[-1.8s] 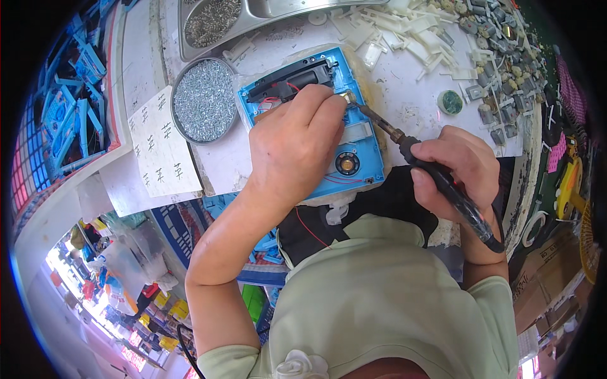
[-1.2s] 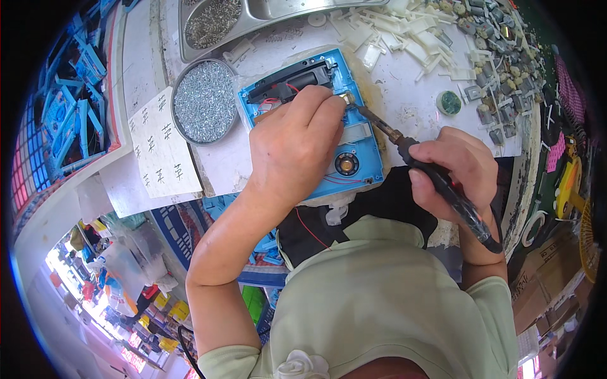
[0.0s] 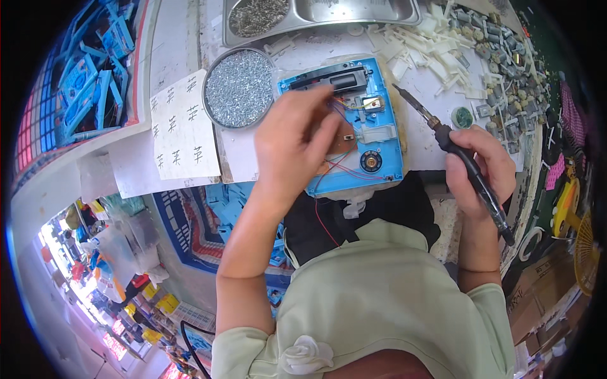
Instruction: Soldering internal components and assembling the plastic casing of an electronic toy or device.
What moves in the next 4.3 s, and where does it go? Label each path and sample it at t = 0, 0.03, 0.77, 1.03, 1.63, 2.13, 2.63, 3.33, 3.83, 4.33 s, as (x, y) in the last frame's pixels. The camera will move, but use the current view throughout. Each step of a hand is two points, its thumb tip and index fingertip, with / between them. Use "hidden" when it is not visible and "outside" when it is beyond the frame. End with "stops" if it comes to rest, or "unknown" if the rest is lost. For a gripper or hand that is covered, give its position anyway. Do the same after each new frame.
black soldering iron: (462, 157) (462, 155) (374, 73) (376, 71) (372, 73) (380, 76) (375, 76) (383, 83) (436, 148) (421, 151)
left hand: (326, 122)/(316, 101) (332, 115)/(329, 100) (341, 104)/(346, 95) (341, 107)/(345, 101) (337, 102)/(341, 98) (340, 104)/(341, 100) (338, 106)/(343, 102) (336, 105)/(332, 100) (336, 108)/(332, 105) (335, 103)/(330, 103)
right hand: (449, 153)/(459, 131) (450, 152)/(460, 128) (350, 88)/(331, 40) (353, 90)/(339, 38) (349, 96)/(337, 45) (356, 102)/(350, 46) (353, 99)/(343, 49) (361, 99)/(355, 53) (416, 147)/(422, 117) (400, 152)/(400, 127)

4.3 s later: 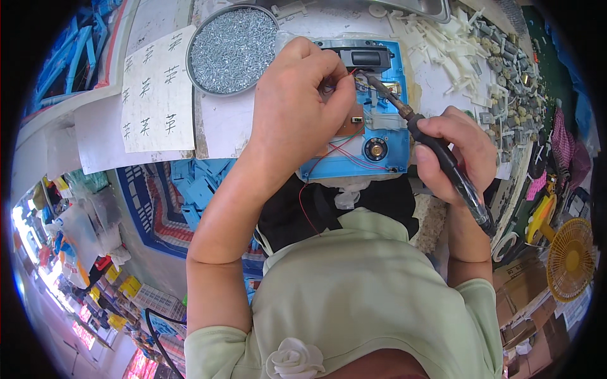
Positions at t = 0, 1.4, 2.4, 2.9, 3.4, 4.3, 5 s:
black soldering iron: (438, 148) (433, 143) (440, 146) (436, 141) (435, 140) (455, 152) (457, 153)
right hand: (414, 145)/(421, 119) (413, 137)/(412, 120) (421, 136)/(418, 119) (414, 132)/(410, 112) (415, 131)/(409, 114) (436, 146)/(438, 124) (438, 147)/(445, 124)

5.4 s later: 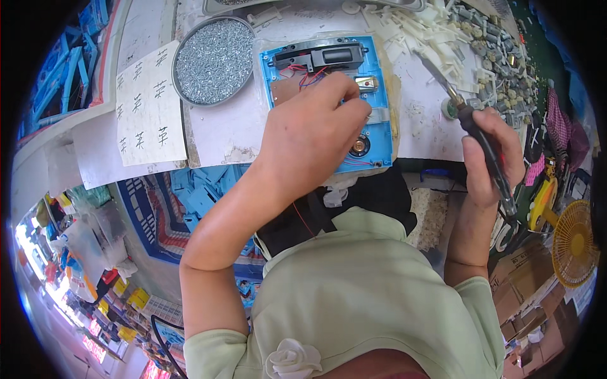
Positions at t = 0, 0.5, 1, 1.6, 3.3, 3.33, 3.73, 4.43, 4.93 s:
black soldering iron: (477, 134) (412, 86) (476, 137) (442, 162) (453, 164) (453, 164) (445, 161) (524, 193) (479, 200)
left hand: (352, 116)/(361, 104) (355, 105)/(352, 100) (346, 120)/(348, 113) (336, 133)/(341, 123) (342, 135)/(347, 125) (341, 134)/(347, 124) (344, 133)/(347, 126) (339, 132)/(342, 124) (340, 131)/(342, 123)
right hand: (463, 140)/(478, 111) (372, 102)/(379, 46) (432, 138)/(441, 107) (435, 166)/(427, 147) (437, 168)/(432, 152) (436, 168)/(431, 152) (433, 167)/(427, 153) (521, 193)/(519, 171) (433, 178)/(428, 163)

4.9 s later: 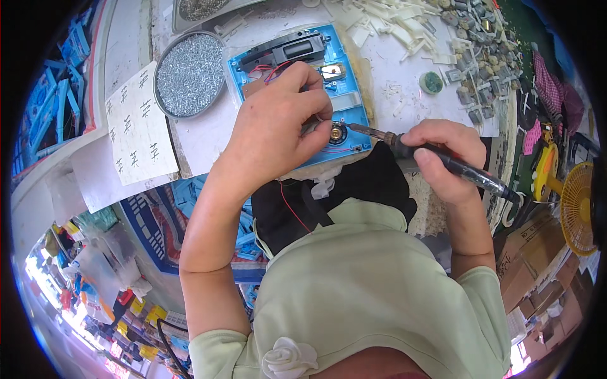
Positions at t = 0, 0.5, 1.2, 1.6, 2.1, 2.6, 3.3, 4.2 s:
black soldering iron: (434, 156) (429, 151) (566, 204) (562, 153) (555, 122) stops
left hand: (317, 123)/(317, 115) (320, 123)/(320, 114) (313, 125)/(308, 116) (318, 124)/(313, 115) (315, 134)/(323, 110) (321, 98)/(324, 70) (320, 99)/(328, 73) (323, 99)/(330, 73)
right hand: (416, 154)/(408, 140) (410, 151)/(401, 135) (569, 199)/(571, 189) (559, 130)/(559, 127) (379, 75)/(382, 68) (340, 71)/(362, 67) (345, 69)/(360, 70) (357, 68)/(363, 68)

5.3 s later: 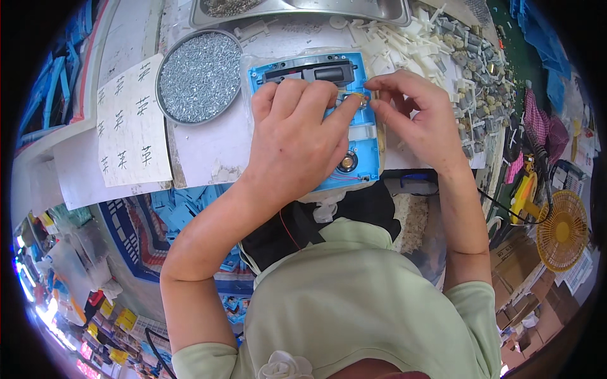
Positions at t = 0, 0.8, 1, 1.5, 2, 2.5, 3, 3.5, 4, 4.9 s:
thin yellow wire: (356, 94) (345, 105) (342, 105) (346, 105) (351, 106) (353, 105) (355, 106) (356, 105) (357, 100) hidden
left hand: (338, 131)/(357, 102) (326, 145)/(350, 112) (325, 146)/(349, 114) (325, 146)/(350, 113) (334, 148)/(356, 115) (332, 147)/(355, 116) (335, 147)/(358, 116) (338, 144)/(360, 114) (337, 136)/(361, 107) (340, 130)/(364, 101)
right hand: (375, 105)/(370, 85) (372, 113)/(357, 96) (374, 112)/(358, 96) (368, 102)/(362, 94) (370, 103)/(371, 93) (369, 104)/(374, 92) (378, 111)/(377, 97) (378, 121)/(385, 112) (369, 110)/(379, 107) (369, 104)/(379, 106)

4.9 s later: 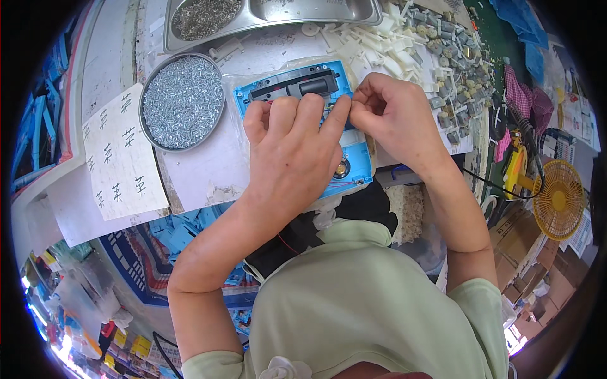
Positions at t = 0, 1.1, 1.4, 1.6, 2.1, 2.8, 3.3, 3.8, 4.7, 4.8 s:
left hand: (326, 137)/(345, 105) (328, 135)/(341, 101) (325, 137)/(336, 101) (327, 136)/(338, 107) (313, 137)/(321, 117) (313, 135)/(323, 104) (310, 151)/(321, 121) (289, 128)/(286, 95) (298, 140)/(247, 90) (301, 143)/(253, 93)
right hand: (351, 107)/(360, 107) (350, 106)/(356, 109) (352, 109)/(354, 101) (353, 110)/(354, 105) (346, 113)/(352, 104) outside outside unknown

